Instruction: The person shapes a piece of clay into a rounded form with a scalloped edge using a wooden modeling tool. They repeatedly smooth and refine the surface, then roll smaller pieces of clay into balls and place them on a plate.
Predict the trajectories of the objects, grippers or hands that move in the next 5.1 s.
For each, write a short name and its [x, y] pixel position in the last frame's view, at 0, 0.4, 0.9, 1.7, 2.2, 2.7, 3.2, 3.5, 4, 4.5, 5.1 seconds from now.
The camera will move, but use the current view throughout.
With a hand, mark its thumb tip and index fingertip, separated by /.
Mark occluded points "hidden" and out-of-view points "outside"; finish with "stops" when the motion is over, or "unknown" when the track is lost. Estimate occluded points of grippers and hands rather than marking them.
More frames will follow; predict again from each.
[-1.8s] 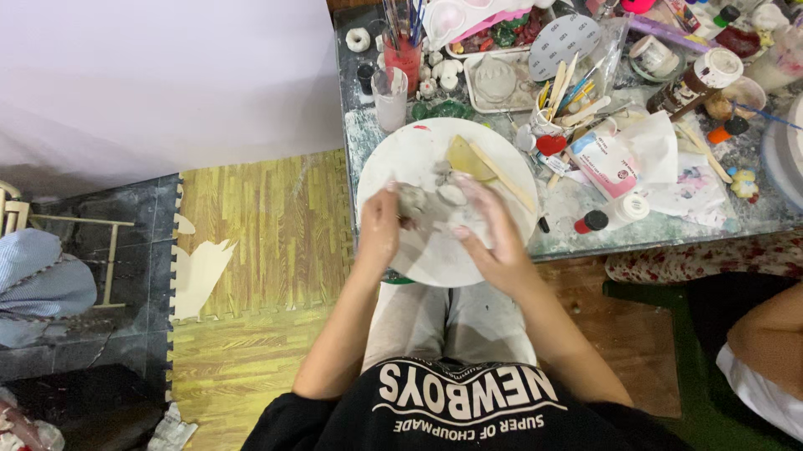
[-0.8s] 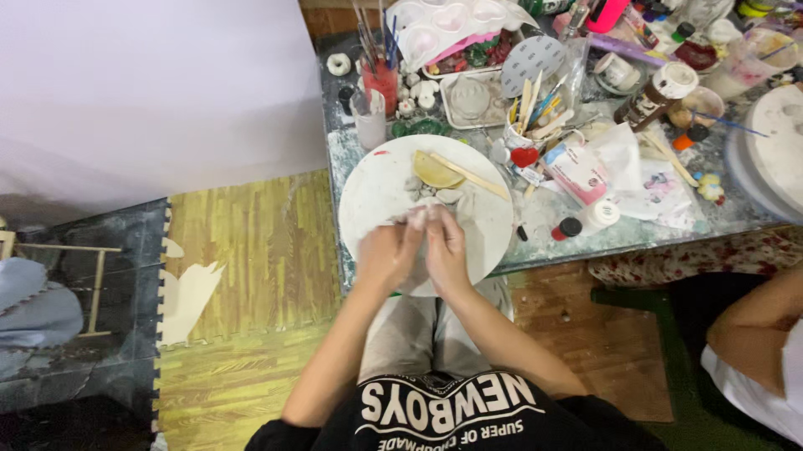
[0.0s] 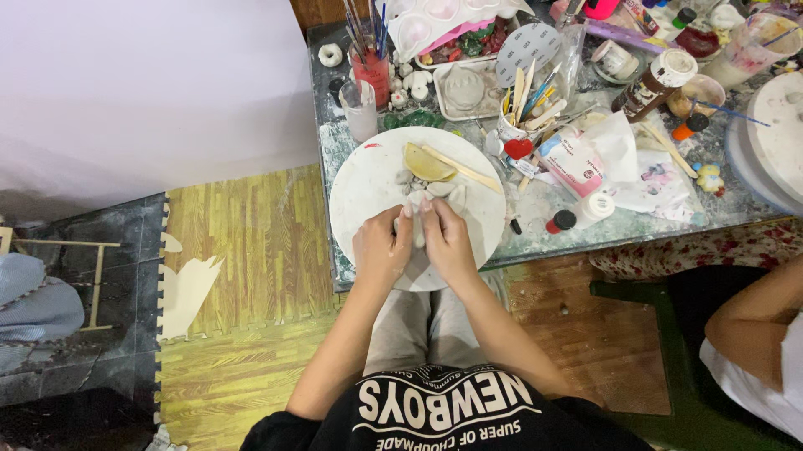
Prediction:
large gray clay lump: [418, 218] [423, 234] [415, 217] [396, 217] [405, 230] [429, 228] [465, 223] [454, 229] [452, 237] [444, 236] [441, 228]
translucent plastic cup: [359, 110] [359, 110] [359, 110] [359, 110] [359, 110] [359, 110] [361, 109] [359, 107] [330, 114] [349, 185] [391, 220]
left hand: [409, 210]/[408, 219] [422, 229]/[415, 226] [407, 214]/[403, 235] [375, 206]/[375, 204] [392, 216]/[382, 205] [362, 184]/[357, 170] [382, 109]/[354, 69] [385, 110]/[351, 73] [354, 119]/[319, 93] [370, 204]/[334, 162] [400, 243]/[392, 188]
right hand: [427, 206]/[425, 217] [429, 207]/[430, 226] [424, 212]/[425, 221] [451, 213]/[446, 196] [421, 254]/[421, 215] [421, 247]/[425, 208] [456, 241]/[466, 207] [446, 243]/[455, 213] [440, 253]/[457, 222] [433, 256]/[445, 225] [439, 244]/[457, 215]

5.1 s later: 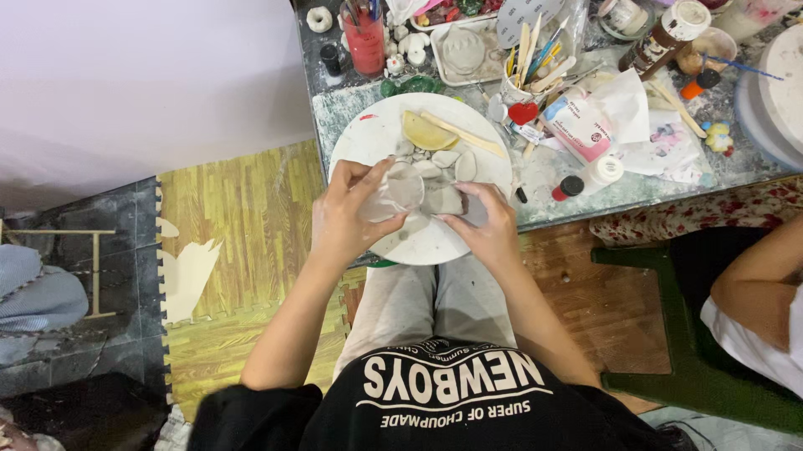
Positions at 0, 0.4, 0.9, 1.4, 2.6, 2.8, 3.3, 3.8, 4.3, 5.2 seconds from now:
translucent plastic cup: [394, 193] [402, 193] [407, 192] [406, 190] [339, 106] [327, 72] [343, 66] [347, 67] stops
wooden modeling tool: [463, 134] [463, 134] [463, 134] [463, 134] [463, 134] [463, 134] [463, 134] [463, 134] [467, 124] [515, 185]
left hand: [402, 217]/[392, 160] [405, 221]/[405, 165] [403, 216]/[411, 163] [400, 214]/[410, 162] [365, 118]/[324, 69] [355, 75]/[309, 28] [373, 59]/[330, 24] [380, 60]/[325, 32] [376, 133]/[349, 90] [446, 216]/[427, 177]
right hand: [441, 217]/[459, 186] [434, 218]/[449, 184] [434, 216]/[449, 183] [433, 216]/[447, 184] [440, 217]/[454, 181] [441, 219]/[452, 183] [448, 216]/[455, 188] [476, 140]/[475, 118] [470, 132]/[471, 115] [532, 177]/[523, 181]

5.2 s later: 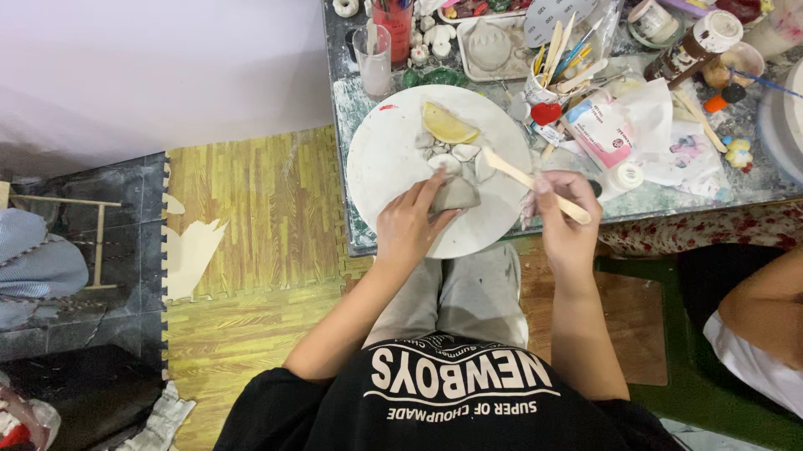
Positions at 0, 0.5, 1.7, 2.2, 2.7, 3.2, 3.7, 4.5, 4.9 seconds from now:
wooden modeling tool: [536, 185] [476, 179] [472, 155] [472, 139] [500, 189] [467, 185] [456, 167] [492, 185] [506, 192]
left hand: [457, 214]/[441, 173] [457, 215]/[440, 172] [467, 214]/[448, 180] [463, 216]/[446, 178] [467, 213]/[449, 174] [465, 219]/[450, 189] [467, 217]/[448, 186] [462, 217]/[448, 189] [466, 215]/[448, 177]
right hand: [548, 181]/[538, 184] [470, 163]/[474, 170] [470, 136]/[464, 169] [466, 120]/[456, 153] [509, 170]/[498, 182] [464, 179]/[463, 202] [440, 158]/[450, 166] [461, 162]/[463, 186] [561, 167]/[529, 192]

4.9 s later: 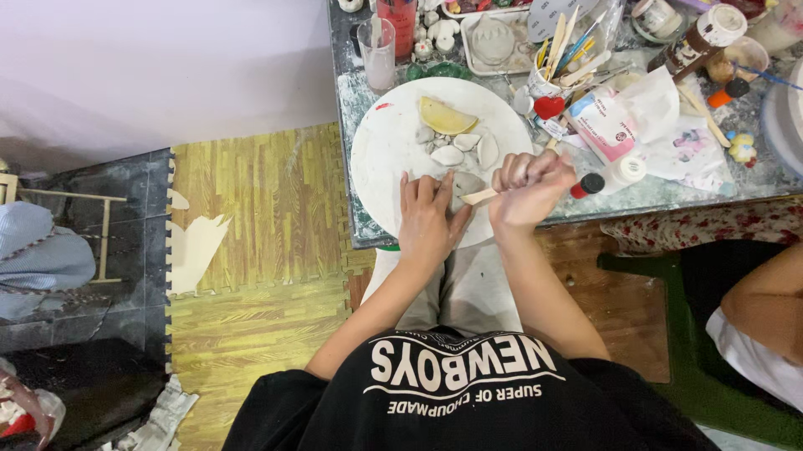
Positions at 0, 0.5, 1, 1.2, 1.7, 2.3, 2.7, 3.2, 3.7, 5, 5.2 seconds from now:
wooden modeling tool: [508, 187] [501, 197] [458, 164] [441, 152] [493, 185] [492, 156] [492, 159] [493, 162] [495, 176] [506, 204] [512, 206]
left hand: [468, 210]/[450, 173] [466, 205]/[448, 169] [466, 208]/[444, 173] [465, 207]/[442, 188] [465, 202]/[441, 170] [463, 202]/[443, 164] [458, 206]/[441, 188] [464, 201]/[446, 165] stops
right hand: [563, 162]/[531, 187] [550, 189]/[518, 203] [480, 133]/[467, 168] [429, 130]/[431, 157] [532, 147]/[506, 173] [523, 91]/[498, 129] [443, 150]/[439, 171] [530, 115]/[502, 146] [516, 135]/[495, 169] [557, 196]/[514, 209] [580, 204]/[525, 217]

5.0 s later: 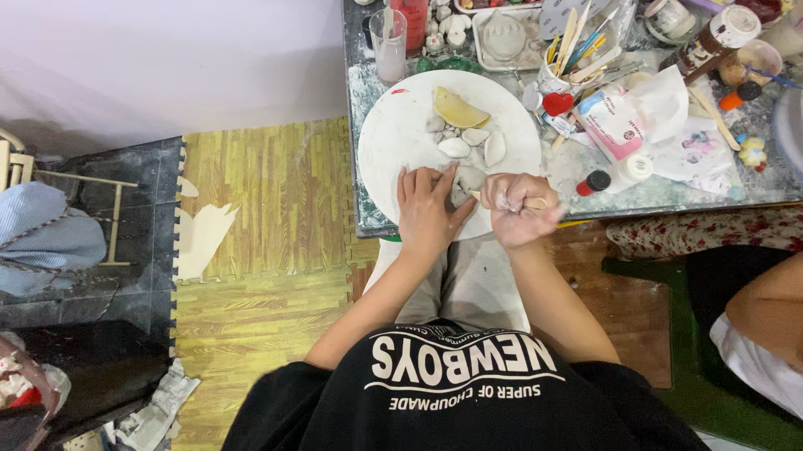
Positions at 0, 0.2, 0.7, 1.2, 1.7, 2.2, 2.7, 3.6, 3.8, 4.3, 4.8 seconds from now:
large gray clay lump: [467, 183] [469, 184] [459, 187] [466, 187] [460, 186] [455, 186] [447, 186] [457, 186] [458, 187] [463, 189] [453, 187]
wooden modeling tool: [512, 200] [518, 201] [528, 187] [538, 175] [579, 175] [550, 129] [570, 131] [523, 136] stops
left hand: [474, 202]/[455, 165] [475, 200]/[454, 164] [471, 204]/[454, 167] [482, 205]/[452, 163] [450, 182]/[449, 171] [424, 174]/[428, 156] [431, 207]/[427, 173] [437, 208]/[436, 177] [437, 211]/[437, 173] [439, 191]/[432, 157] [446, 186]/[438, 195]
right hand: [564, 194]/[520, 206] [586, 203]/[531, 215] [535, 169]/[494, 182] [619, 169]/[560, 170] [664, 186]/[604, 178] [648, 110]/[592, 108] [628, 135]/[602, 132] [459, 222]/[481, 168] [461, 212]/[486, 164] [463, 209]/[492, 173] [454, 221]/[473, 173]

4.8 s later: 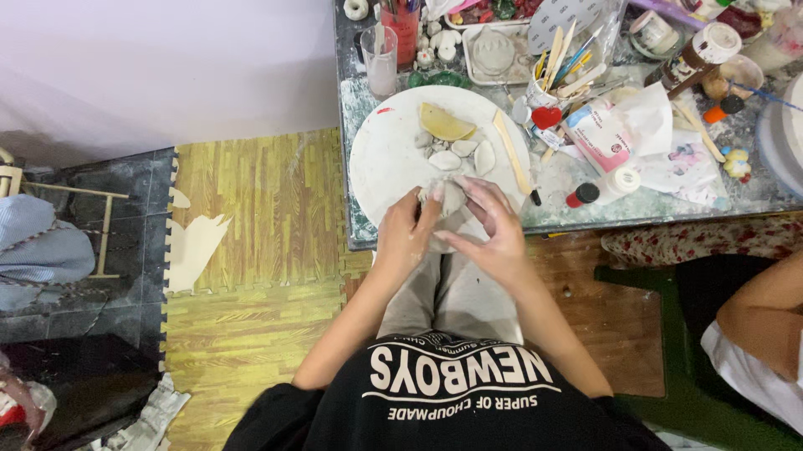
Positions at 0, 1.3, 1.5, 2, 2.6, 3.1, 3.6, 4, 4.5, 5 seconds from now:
large gray clay lump: [445, 198] [456, 196] [456, 193] [498, 181] [467, 190] [465, 189] [464, 192] [468, 192] stops
small gray clay piece: hidden hidden hidden [429, 204] [441, 195] [442, 191] [436, 198] [462, 204] hidden hidden
left hand: [438, 197]/[430, 206] [454, 191]/[444, 205] [454, 189]/[441, 203] [411, 178]/[413, 183] [439, 210]/[438, 182] [441, 208]/[444, 176] [437, 204]/[435, 182] [453, 209]/[456, 189] [370, 163]/[388, 115] [410, 184]/[408, 145]
right hand: [447, 232]/[465, 185] [470, 176]/[456, 188] [468, 172]/[453, 184] [484, 169]/[490, 173] [464, 202]/[482, 167] [454, 211]/[478, 175] [456, 216]/[480, 178] [479, 181]/[469, 150] [417, 183]/[421, 139] [404, 196]/[386, 163]

